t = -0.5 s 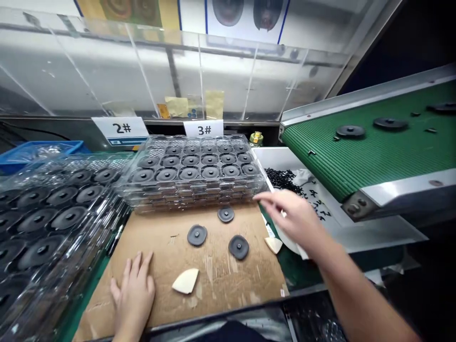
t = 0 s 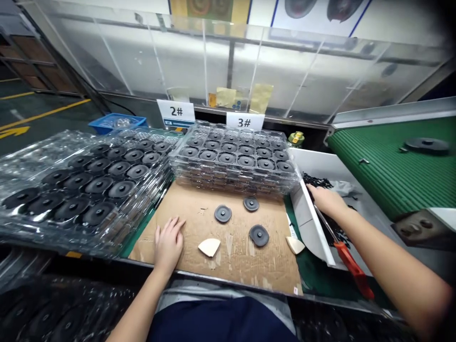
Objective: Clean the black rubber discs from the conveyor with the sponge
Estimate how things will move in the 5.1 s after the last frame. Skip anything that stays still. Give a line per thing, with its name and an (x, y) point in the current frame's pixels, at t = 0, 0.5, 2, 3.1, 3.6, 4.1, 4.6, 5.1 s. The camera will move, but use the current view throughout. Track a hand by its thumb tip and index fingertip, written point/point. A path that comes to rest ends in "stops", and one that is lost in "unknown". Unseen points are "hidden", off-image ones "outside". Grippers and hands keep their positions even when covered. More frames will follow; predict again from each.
cream wedge-shaped sponge: (209, 247) (209, 247) (205, 242) (206, 253) (214, 244) (218, 246) (212, 241) (191, 234)
black rubber disc: (294, 209) (274, 234) (162, 241) (209, 248) (219, 267) (211, 262) (196, 254) (196, 253)
left hand: (179, 233)/(186, 223) (186, 229)/(191, 222) (147, 247)/(168, 229) (208, 251)/(212, 230) (222, 258)/(229, 258) (206, 256)/(222, 247) (181, 252)/(203, 239) (188, 253)/(203, 238)
right hand: (307, 196)/(308, 190) (262, 235)/(254, 220) (206, 249)/(203, 240) (219, 261)/(206, 245) (219, 256)/(208, 249) (227, 245)/(220, 234) (217, 247)/(210, 237) (201, 239)/(187, 238)

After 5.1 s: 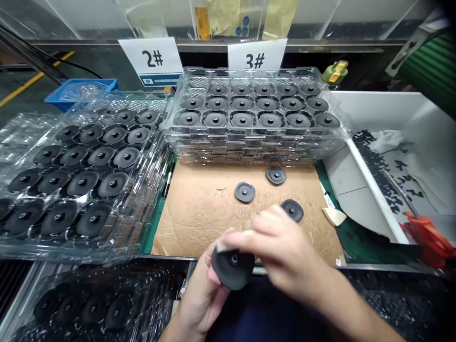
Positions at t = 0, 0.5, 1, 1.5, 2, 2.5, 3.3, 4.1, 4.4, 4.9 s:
cream wedge-shaped sponge: (224, 245) (219, 272) (261, 223) (279, 232) (294, 258) (261, 235) (289, 232) (288, 235) (255, 229) (224, 218)
black rubber disc: (233, 261) (233, 253) (233, 245) (239, 245) (244, 250) (241, 254) (243, 253) (251, 233) (241, 245) (221, 271)
left hand: (224, 269)/(234, 234) (227, 262)/(233, 239) (221, 262)/(223, 223) (236, 248)/(231, 220) (234, 252)/(237, 225) (222, 260)/(237, 226) (242, 261)/(239, 227) (241, 243)/(242, 222) unknown
right hand: (244, 256)/(219, 252) (246, 262)/(217, 262) (260, 225)/(248, 217) (274, 254)/(256, 231) (276, 267)/(254, 255) (266, 236)/(254, 225) (281, 249)/(254, 240) (275, 259)/(257, 237) (254, 257)/(233, 236) (242, 227)/(221, 221)

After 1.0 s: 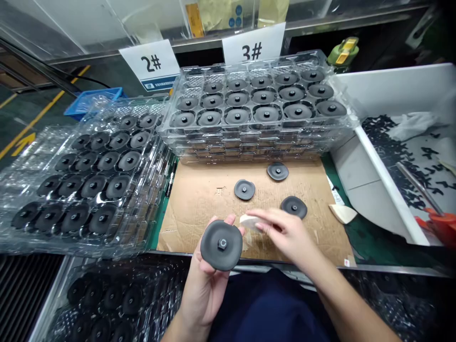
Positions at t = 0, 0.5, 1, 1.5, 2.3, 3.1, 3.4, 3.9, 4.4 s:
cream wedge-shaped sponge: (250, 222) (232, 235) (257, 261) (253, 235) (252, 233) (240, 237) (212, 231) (206, 219) (148, 254)
black rubber disc: (222, 245) (229, 245) (233, 250) (227, 254) (231, 253) (241, 233) (230, 245) (206, 271) hidden
left hand: (206, 262)/(215, 223) (224, 248)/(223, 220) (221, 252)/(228, 225) (206, 260)/(227, 226) (228, 262)/(230, 227) (229, 243)/(233, 221) unknown
right hand: (256, 224)/(243, 216) (256, 255)/(238, 232) (260, 268)/(238, 255) (263, 235)/(251, 224) (267, 250)/(237, 241) (257, 261)/(237, 238) (235, 258)/(214, 237) (230, 227)/(210, 221) (205, 253)/(183, 242)

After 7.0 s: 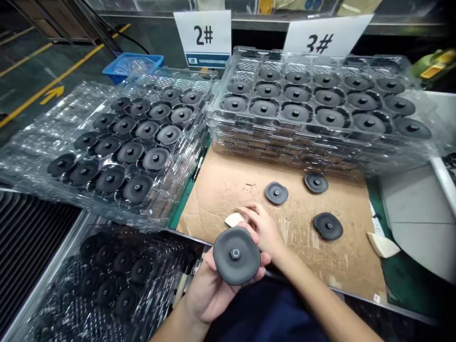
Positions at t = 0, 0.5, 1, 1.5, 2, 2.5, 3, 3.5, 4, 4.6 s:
black rubber disc: (236, 256) (238, 236) (250, 248) (166, 273) (35, 321) (53, 288) hidden hidden hidden hidden
left hand: (213, 251)/(243, 231) (239, 258)/(206, 204) (246, 259)/(242, 231) (151, 277)/(153, 269) (27, 323)/(21, 318) (49, 284)/(44, 278) (154, 272)/(156, 267) (236, 167)/(241, 156) (241, 164)/(246, 167) (235, 164)/(242, 167)
right hand: (245, 218)/(236, 208) (263, 235)/(255, 220) (263, 252)/(253, 247) (256, 245)/(263, 256) (254, 249)/(263, 255) (247, 249)/(258, 254) (247, 238)/(253, 249) outside outside unknown

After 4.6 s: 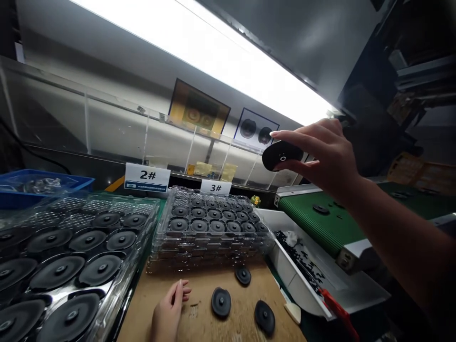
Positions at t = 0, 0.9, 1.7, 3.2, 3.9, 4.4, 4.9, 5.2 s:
cream wedge-shaped sponge: outside outside outside (251, 325) outside outside (216, 310) (240, 329)
black rubber disc: (282, 156) outside outside outside (223, 329) (221, 329) (229, 338) (239, 339)
left hand: (184, 281)/(187, 284) outside outside outside/(253, 335) (210, 337)/(208, 318) (221, 336)/(210, 315) outside/(220, 322) outside/(224, 321)
right hand: (278, 160)/(277, 138) outside outside (264, 315)/(250, 315) outside/(226, 341) (238, 330)/(223, 321) (243, 325)/(228, 310) (262, 329)/(245, 324)

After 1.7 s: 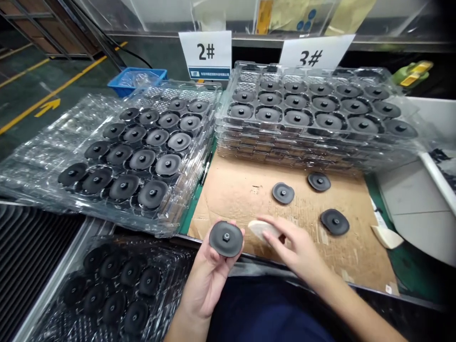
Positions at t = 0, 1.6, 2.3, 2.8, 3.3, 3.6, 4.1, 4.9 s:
cream wedge-shaped sponge: (262, 230) (319, 225) (281, 222) (281, 225) (274, 197) (302, 222) (302, 249) (284, 251)
black rubber disc: (226, 238) (329, 270) (277, 212) (275, 212) (282, 225) (297, 232) (299, 245) (307, 273)
left hand: (217, 245)/(221, 220) (338, 275)/(316, 233) (262, 212)/(264, 199) (274, 217)/(265, 197) (282, 230)/(275, 208) (283, 231)/(280, 209) (276, 243)/(289, 222) (296, 266)/(300, 253)
right hand: (264, 236)/(253, 221) (348, 230)/(323, 220) (288, 229)/(280, 216) (297, 224)/(278, 210) (309, 227)/(288, 205) (339, 242)/(312, 226) (313, 246)/(300, 235) (335, 263)/(304, 252)

